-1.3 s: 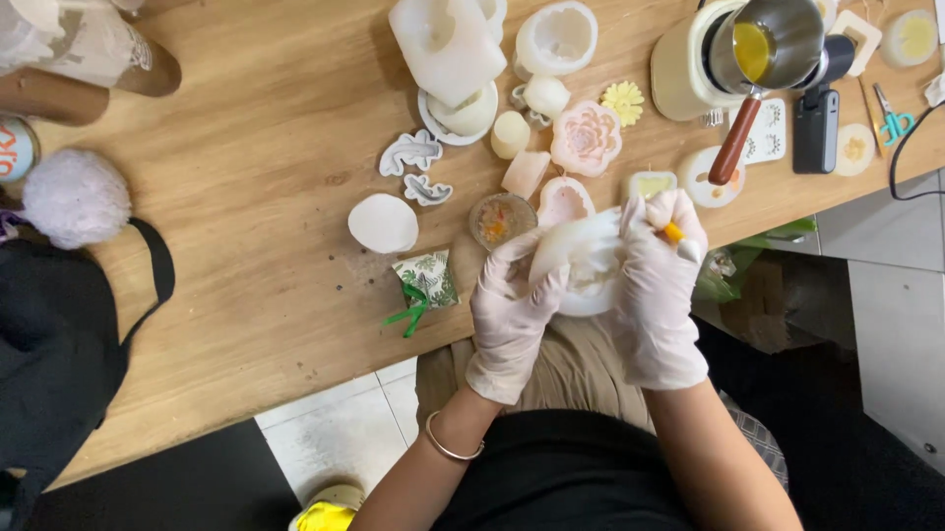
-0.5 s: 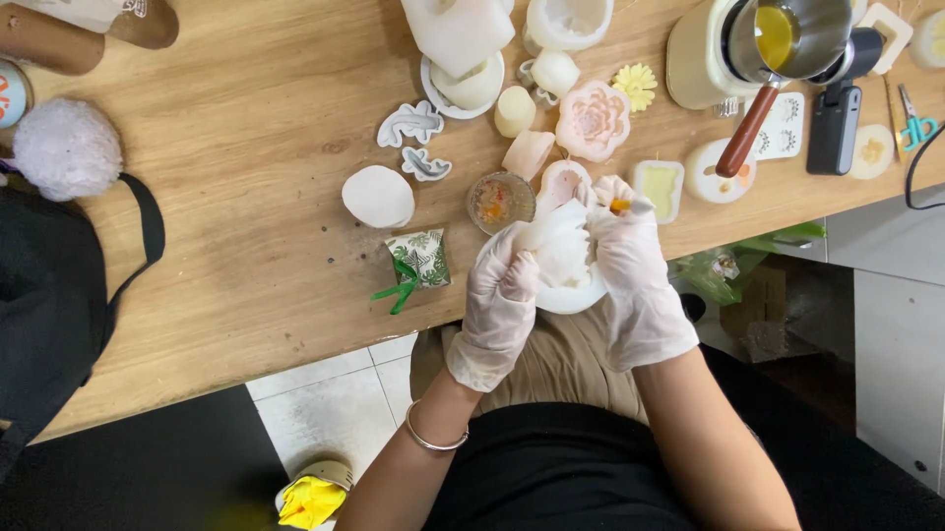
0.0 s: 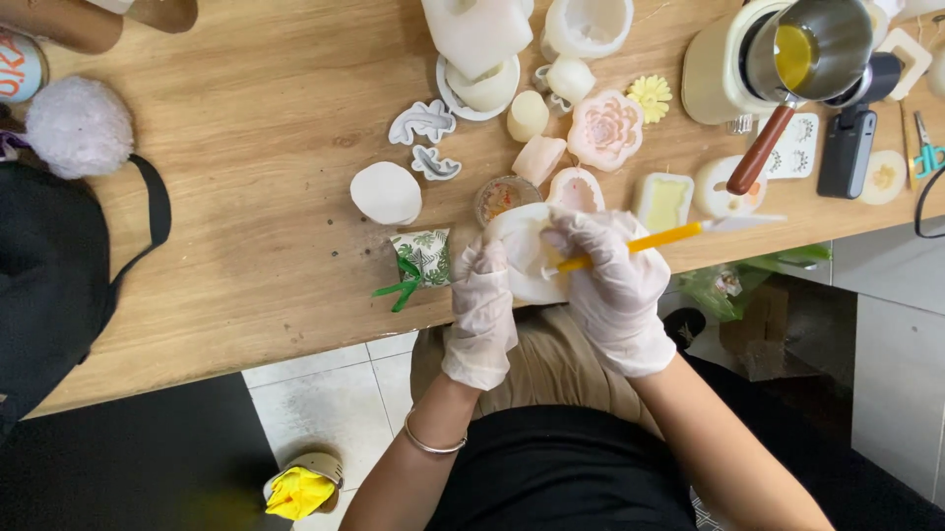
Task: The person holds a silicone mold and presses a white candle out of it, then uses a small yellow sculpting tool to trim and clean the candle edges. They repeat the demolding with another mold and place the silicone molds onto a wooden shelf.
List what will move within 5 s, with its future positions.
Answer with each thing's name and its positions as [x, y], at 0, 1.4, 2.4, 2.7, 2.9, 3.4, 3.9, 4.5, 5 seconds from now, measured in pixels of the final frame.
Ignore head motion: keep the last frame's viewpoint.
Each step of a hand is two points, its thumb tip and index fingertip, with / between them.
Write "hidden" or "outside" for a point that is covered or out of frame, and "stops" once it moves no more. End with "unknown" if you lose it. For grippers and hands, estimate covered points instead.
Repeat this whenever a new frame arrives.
round white silicone mold: [529, 254] [509, 224] [514, 223] [525, 239] [510, 274] [511, 301] [481, 291] [526, 262] [529, 232]
yellow sculpting tool: [650, 240] [567, 222] [567, 221] [568, 225] [559, 210] [555, 184] [635, 206] [621, 198] [621, 198]
left hand: [499, 239]/[510, 240] [492, 227]/[479, 219] [503, 223]/[492, 228] [505, 241]/[497, 247] [515, 278]/[515, 269] [490, 305]/[491, 315] [467, 291]/[471, 287] [515, 260]/[486, 246] [519, 204]/[519, 204]
right hand: [559, 233]/[561, 218] [535, 242]/[524, 225] [530, 250]/[531, 224] [563, 221]/[562, 209] [534, 212]/[547, 195] [546, 223]/[550, 223] [601, 255]/[619, 218] [542, 252]/[547, 226] [563, 210]/[557, 188]

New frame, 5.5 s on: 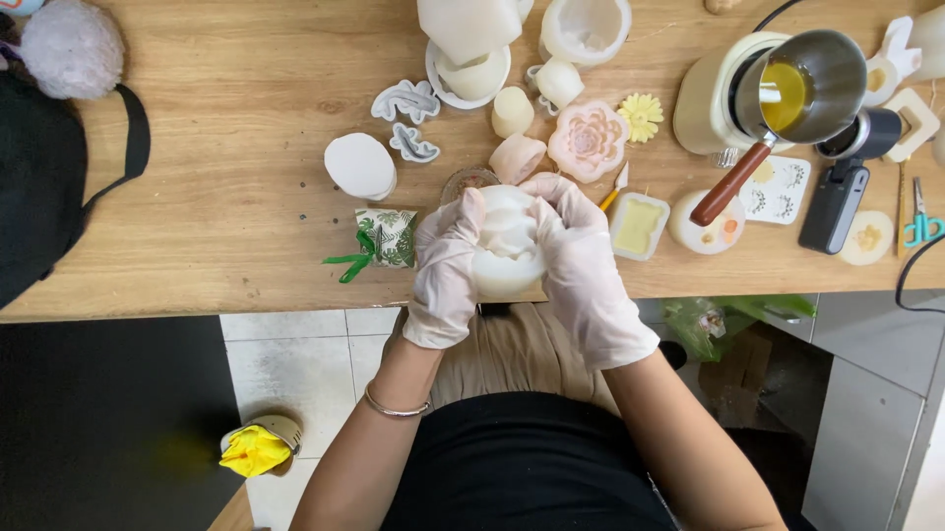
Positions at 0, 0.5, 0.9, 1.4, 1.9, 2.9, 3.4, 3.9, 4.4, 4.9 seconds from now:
round white silicone mold: [503, 240] [491, 236] [497, 239] [481, 217] [483, 205] [388, 183] [418, 195] [413, 187] [455, 202] [483, 219]
left hand: [474, 197]/[500, 207] [476, 203]/[486, 221] [486, 207]/[483, 223] [449, 183]/[463, 206] [473, 177]/[473, 207] [368, 161]/[370, 142] [406, 176]/[421, 158] [390, 158]/[410, 155] [450, 181]/[436, 168] [450, 165]/[460, 177]
right hand: [531, 201]/[521, 195] [514, 234]/[512, 220] [506, 220]/[500, 217] [511, 208]/[506, 203] [490, 209]/[498, 198] [411, 218]/[416, 201] [406, 201]/[416, 197] [483, 207]/[494, 200] [468, 196]/[503, 159] [525, 189]/[522, 166]

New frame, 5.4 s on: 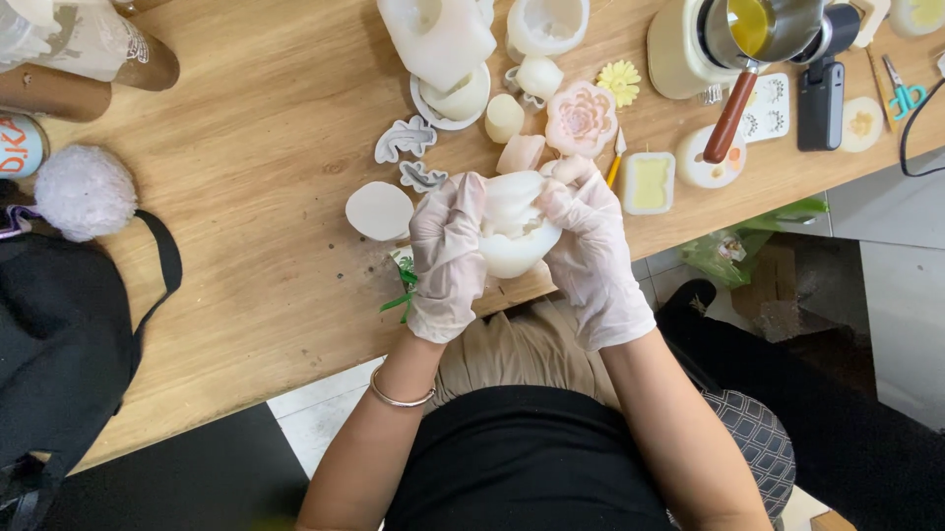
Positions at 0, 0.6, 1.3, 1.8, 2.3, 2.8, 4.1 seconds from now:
round white silicone mold: [512, 224] [503, 206] [534, 219] [508, 212] [504, 219] [501, 234] [586, 214]
left hand: [472, 181]/[491, 193] [515, 200]/[495, 172] [483, 185]/[498, 174] [497, 195]/[488, 170] [481, 189]/[485, 179] [470, 211]/[475, 173] [560, 235]/[548, 194]
right hand: [550, 191]/[561, 181] [535, 176]/[548, 157] [589, 197]/[550, 171] [542, 213]/[554, 176] [536, 216]/[556, 201] [534, 245]/[574, 194] [595, 236]/[643, 177]

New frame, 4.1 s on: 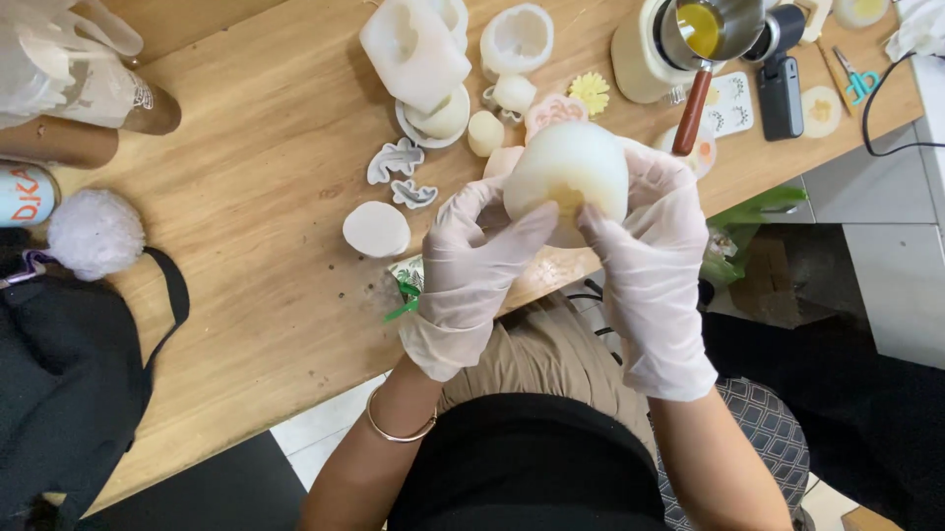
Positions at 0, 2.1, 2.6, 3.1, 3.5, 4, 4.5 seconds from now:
round white silicone mold: [569, 181] [482, 157] stops
right hand: [580, 206]/[617, 151] [535, 96]/[534, 100] [809, 106]/[736, 114] unknown

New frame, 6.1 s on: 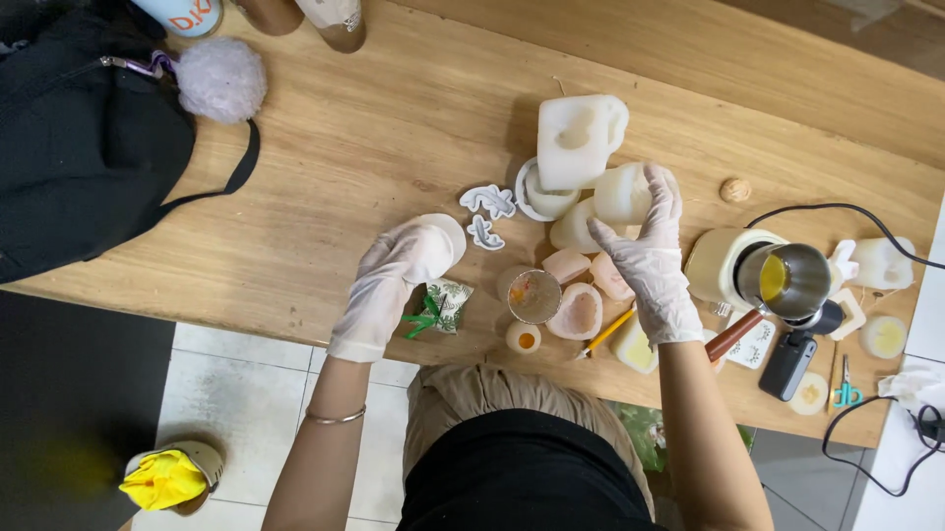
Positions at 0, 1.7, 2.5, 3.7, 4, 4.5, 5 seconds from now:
round white silicone mold with star opening: [625, 193] [654, 210] stops
white oval dish: hidden hidden [910, 517] [564, 331] [434, 152] [447, 168] [447, 168]
thin white oval dish: [437, 240] hidden hidden [455, 230] stops
left hand: [415, 242]/[418, 223] [557, 224]/[557, 175] [722, 388]/[879, 435] [532, 322]/[531, 250] [421, 150]/[422, 137] [442, 171]/[413, 160] unknown

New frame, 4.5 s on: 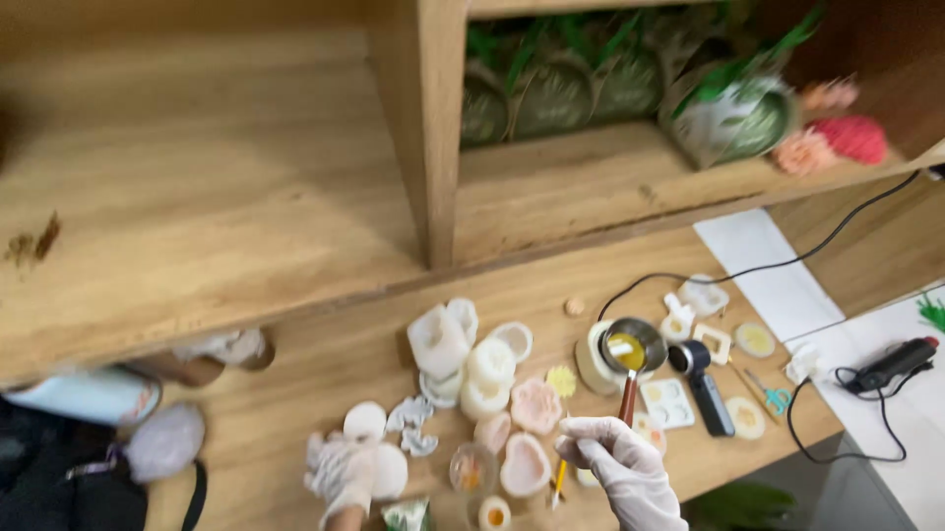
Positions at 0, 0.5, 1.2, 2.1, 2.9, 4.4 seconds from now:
rectangular translucent figure mold: outside outside outside hidden [393, 447] [503, 467]
small white rabbit-shaped mold: [678, 311] [678, 311] [678, 311] [678, 311] [678, 311] [748, 308]
right hand: [591, 438]/[581, 424] outside outside [587, 499]/[578, 431] outside/[582, 492] [759, 310]/[746, 301]

